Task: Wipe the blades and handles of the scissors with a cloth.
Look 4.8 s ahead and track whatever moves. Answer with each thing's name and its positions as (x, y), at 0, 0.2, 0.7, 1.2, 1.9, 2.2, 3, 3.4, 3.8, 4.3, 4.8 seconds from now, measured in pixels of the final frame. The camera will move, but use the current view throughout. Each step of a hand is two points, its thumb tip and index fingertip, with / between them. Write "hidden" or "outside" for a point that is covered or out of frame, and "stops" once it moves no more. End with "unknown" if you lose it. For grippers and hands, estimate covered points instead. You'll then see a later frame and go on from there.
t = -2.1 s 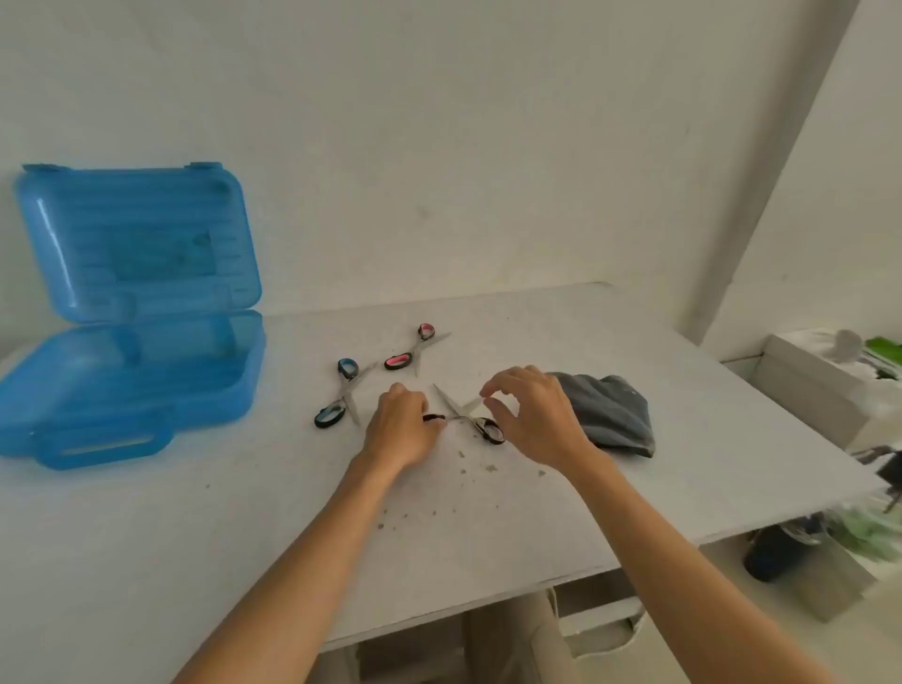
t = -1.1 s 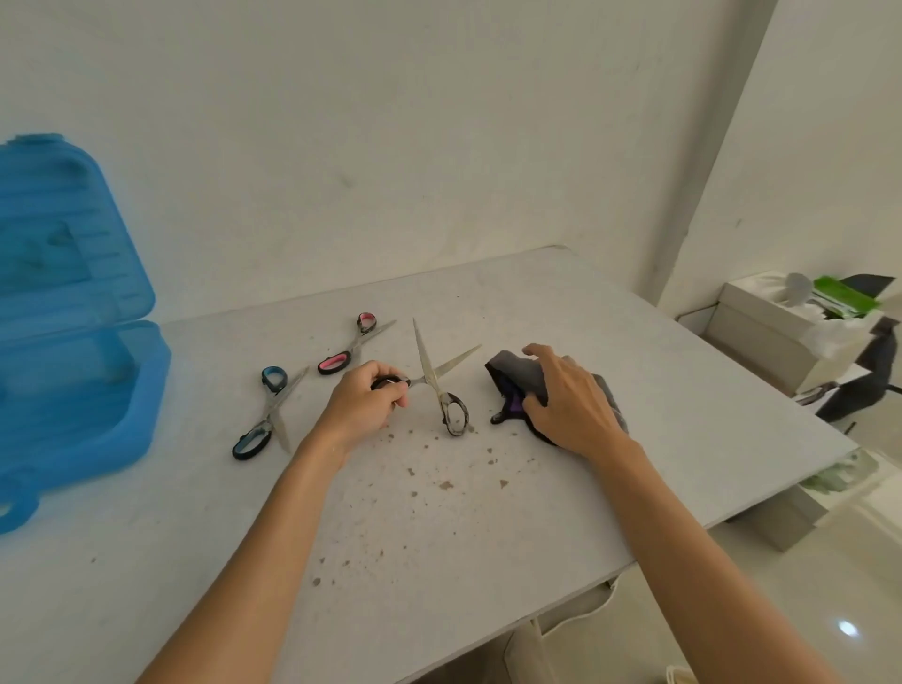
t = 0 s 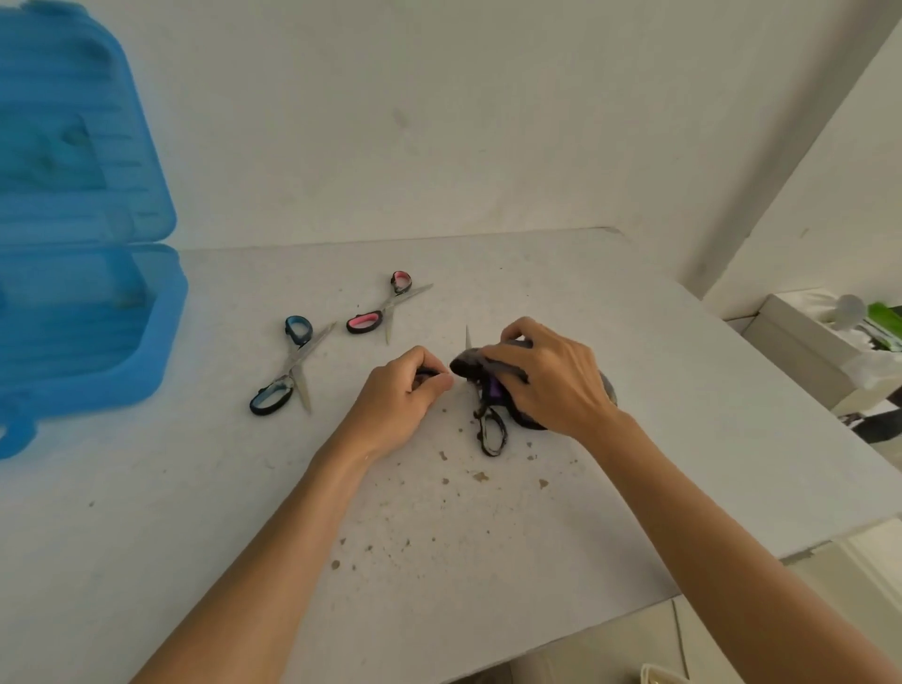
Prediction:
grey cloth with purple lining: (528, 384) (524, 386) (523, 370) (517, 381) (512, 367) (524, 398) (543, 407) (546, 407) (560, 395) (526, 399) (515, 377)
right hand: (491, 365)/(483, 357) (489, 363)/(478, 359) (481, 334)/(490, 330) (479, 358)/(475, 344) (478, 331)/(476, 318) (479, 377)/(470, 362) (512, 381)/(507, 368) (502, 390)/(499, 381) (525, 357)/(524, 349) (490, 386)/(473, 380) (470, 342)/(462, 342)

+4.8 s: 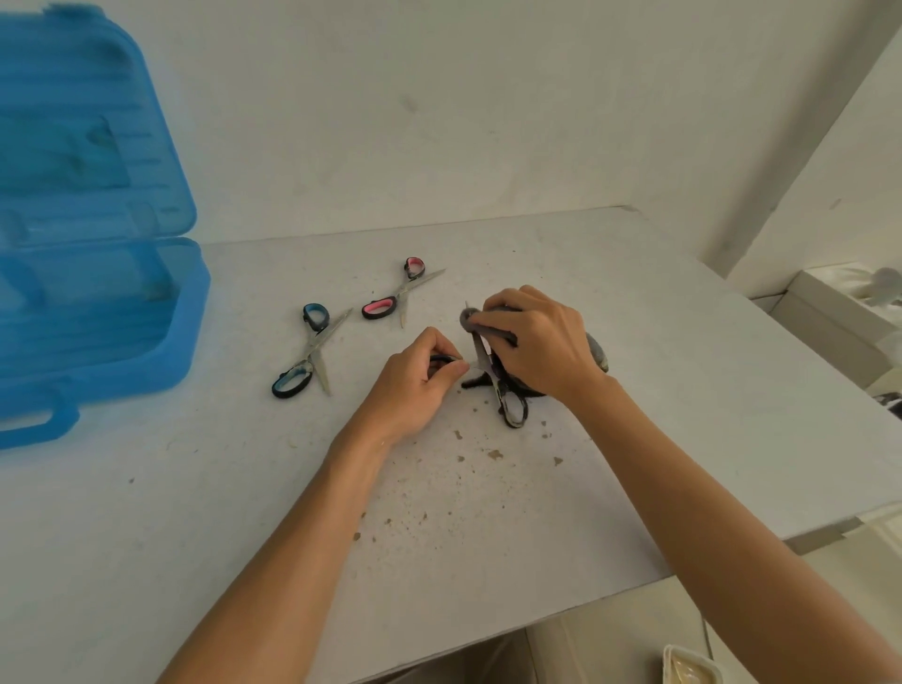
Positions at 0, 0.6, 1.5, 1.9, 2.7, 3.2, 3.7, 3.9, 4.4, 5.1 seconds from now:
grey cloth with purple lining: (527, 355) (576, 381) (543, 406) (544, 413) (561, 438) (562, 440) (563, 434) (569, 422) (575, 420) (562, 433)
right hand: (483, 323)/(475, 324) (543, 347)/(528, 339) (505, 387)/(489, 387) (513, 393)/(490, 394) (522, 424)/(509, 426) (523, 426)/(507, 427) (531, 413)/(515, 407) (542, 389)/(525, 379) (559, 385)/(537, 377) (508, 414)/(498, 403)

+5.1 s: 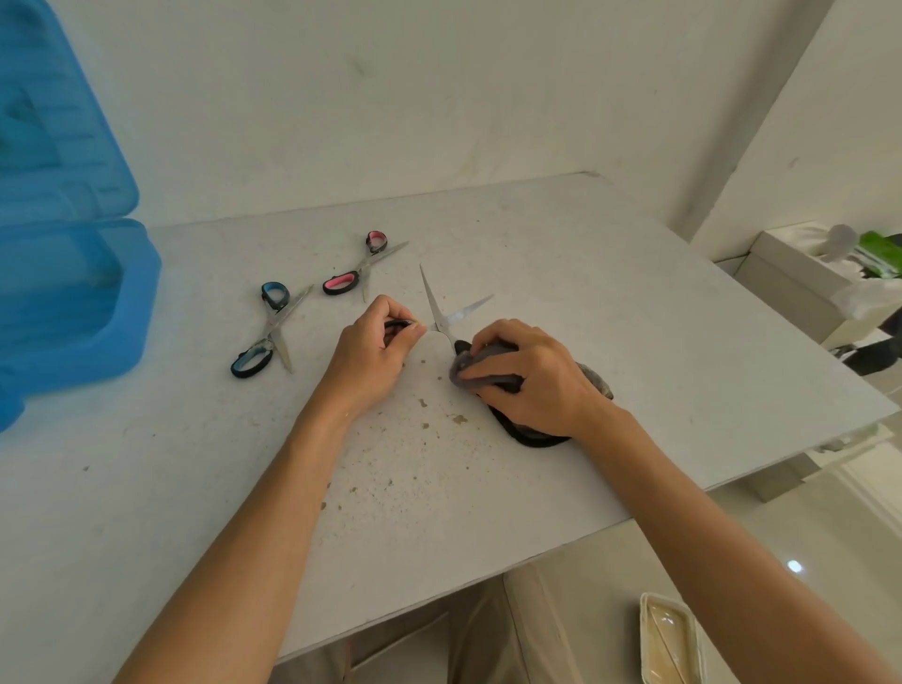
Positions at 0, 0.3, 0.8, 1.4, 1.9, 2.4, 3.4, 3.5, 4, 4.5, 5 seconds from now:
black-handled scissors: (443, 326) (444, 325) (438, 324) (443, 309) (445, 308) (439, 315) (454, 301) (446, 287) (449, 288) (446, 288) (442, 284)
grey cloth with purple lining: (524, 395) (510, 360) (479, 332) (476, 355) (477, 359) (481, 365) (511, 358) (518, 344) (524, 322) (484, 333) (525, 314)
left hand: (419, 322)/(412, 323) (426, 325)/(416, 323) (427, 322)/(418, 318) (416, 320)/(399, 280) (421, 324)/(408, 283) (422, 314)/(419, 287) (425, 335)/(435, 308) (417, 328)/(426, 302) (421, 321)/(444, 307) (425, 295)/(438, 333) (417, 286)/(441, 300)
right hand: (471, 380)/(461, 370) (476, 325)/(468, 311) (442, 294)/(440, 288) (438, 316)/(433, 306) (442, 321)/(433, 311) (441, 329)/(428, 317) (481, 327)/(474, 314) (499, 310)/(491, 298) (529, 270)/(525, 254) (460, 306)/(456, 290) (527, 266)/(529, 250)

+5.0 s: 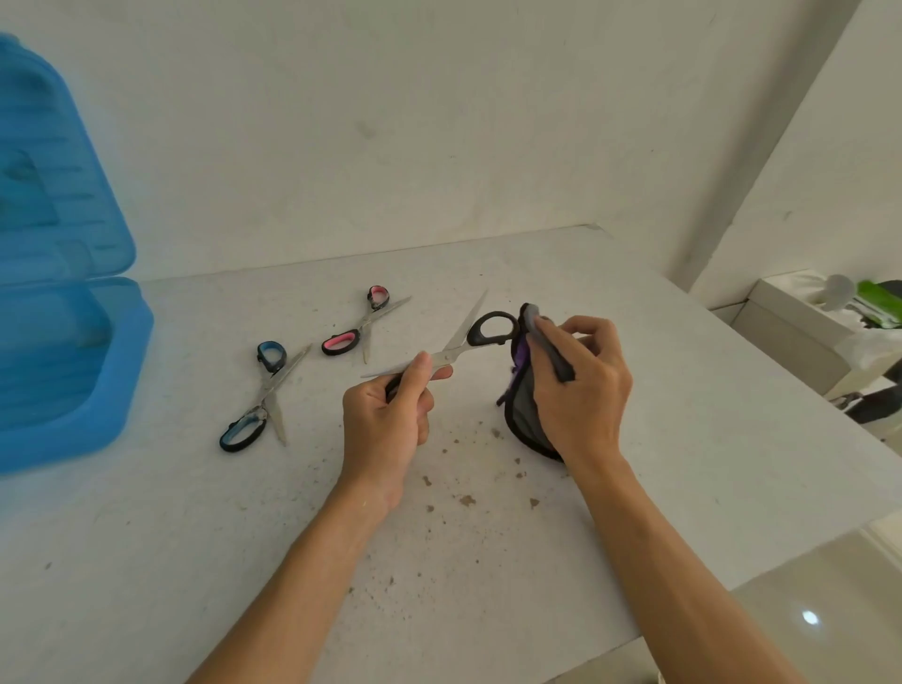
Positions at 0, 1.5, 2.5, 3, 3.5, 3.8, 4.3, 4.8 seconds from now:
black-handled scissors: (448, 354) (472, 367) (413, 347) (430, 353) (420, 349) (427, 352) (438, 365) (439, 363)
grey cloth with purple lining: (536, 384) (562, 396) (516, 376) (520, 387) (511, 399) (515, 385) (468, 363) (501, 352)
left hand: (422, 356)/(447, 370) (429, 406)/(451, 334) (400, 353)/(426, 352) (418, 356)/(438, 365) (405, 351)/(428, 351) (410, 354)/(432, 353) (429, 362)/(442, 375) (429, 365)/(445, 371)
right hand: (536, 334)/(538, 317) (546, 333)/(534, 325) (528, 362)/(557, 301) (505, 351)/(513, 340) (516, 371)/(517, 349) (515, 347)/(506, 321) (450, 366)/(445, 336) (497, 344)/(481, 320)

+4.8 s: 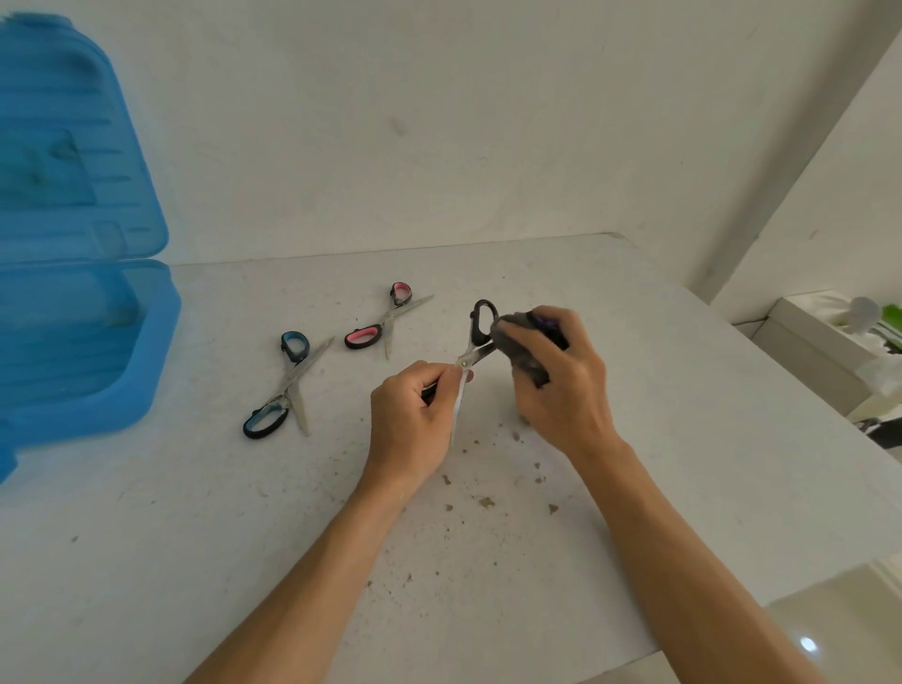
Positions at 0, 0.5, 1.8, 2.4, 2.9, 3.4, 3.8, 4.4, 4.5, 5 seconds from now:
black-handled scissors: (465, 362) (464, 364) (483, 372) (486, 374) (472, 362) (466, 352) (458, 345) (436, 333) (414, 323) (412, 329)
grey cloth with purple lining: (527, 355) (511, 371) (585, 348) (533, 379) (564, 361) (573, 353) (560, 365) (491, 423) (503, 419) (512, 398)
left hand: (455, 364)/(470, 371) (454, 366)/(465, 380) (467, 372)/(485, 378) (473, 375)/(479, 403) (454, 365)/(466, 386) (446, 356)/(477, 360) (390, 332)/(469, 340) (417, 345)/(455, 337) (402, 339)/(438, 328) (430, 346)/(439, 331)
right hand: (523, 347)/(508, 322) (506, 365)/(494, 329) (598, 311)/(599, 301) (512, 357)/(517, 329) (555, 340)/(566, 314) (571, 334)/(583, 311) (569, 324)/(568, 307) (465, 415)/(453, 383) (479, 410)/(468, 384) (493, 383)/(485, 353)

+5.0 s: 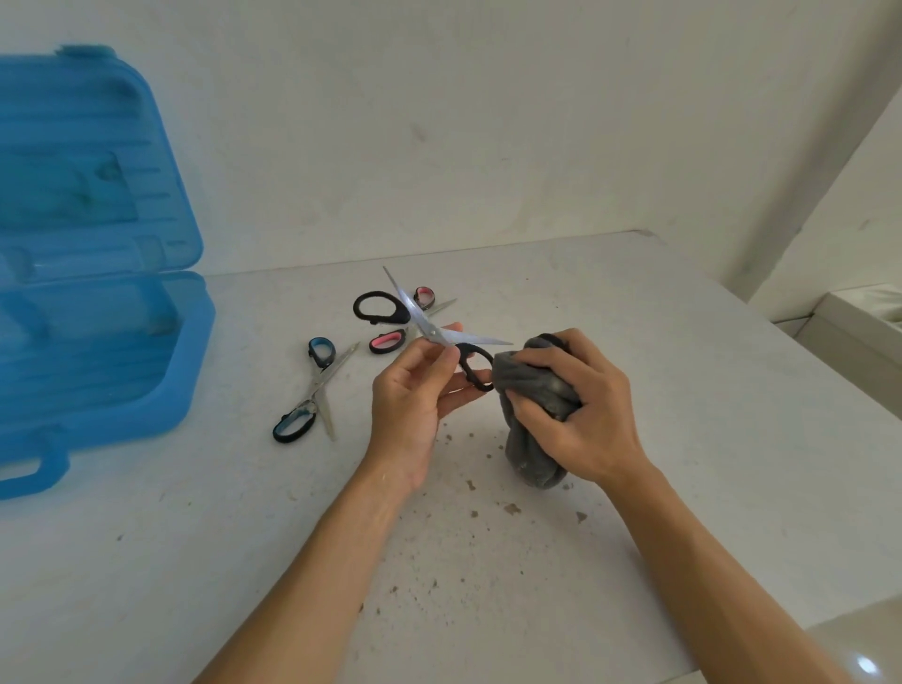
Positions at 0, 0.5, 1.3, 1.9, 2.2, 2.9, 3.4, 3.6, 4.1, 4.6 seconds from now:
black-handled scissors: (434, 334) (445, 352) (434, 349) (440, 349) (457, 355) (471, 368) (470, 368) (468, 370) (479, 355) (488, 368)
grey cloth with purple lining: (537, 403) (522, 387) (557, 383) (556, 385) (582, 374) (514, 380) (529, 374) (576, 358) (548, 377) (530, 389)
left hand: (453, 351)/(462, 336) (477, 364)/(478, 341) (462, 366)/(454, 337) (468, 367)/(465, 335) (449, 378)/(493, 345) (459, 388)/(465, 392) (455, 386)/(468, 380) (456, 390)/(489, 355) (479, 374)/(464, 320) (496, 402)/(462, 323)
right hand: (517, 388)/(509, 357) (499, 379)/(498, 348) (539, 368)/(537, 342) (540, 367)/(540, 338) (573, 350)/(575, 322) (495, 380)/(489, 352) (509, 370)/(506, 349) (555, 352)/(563, 326) (524, 368)/(529, 338) (505, 391)/(497, 363)

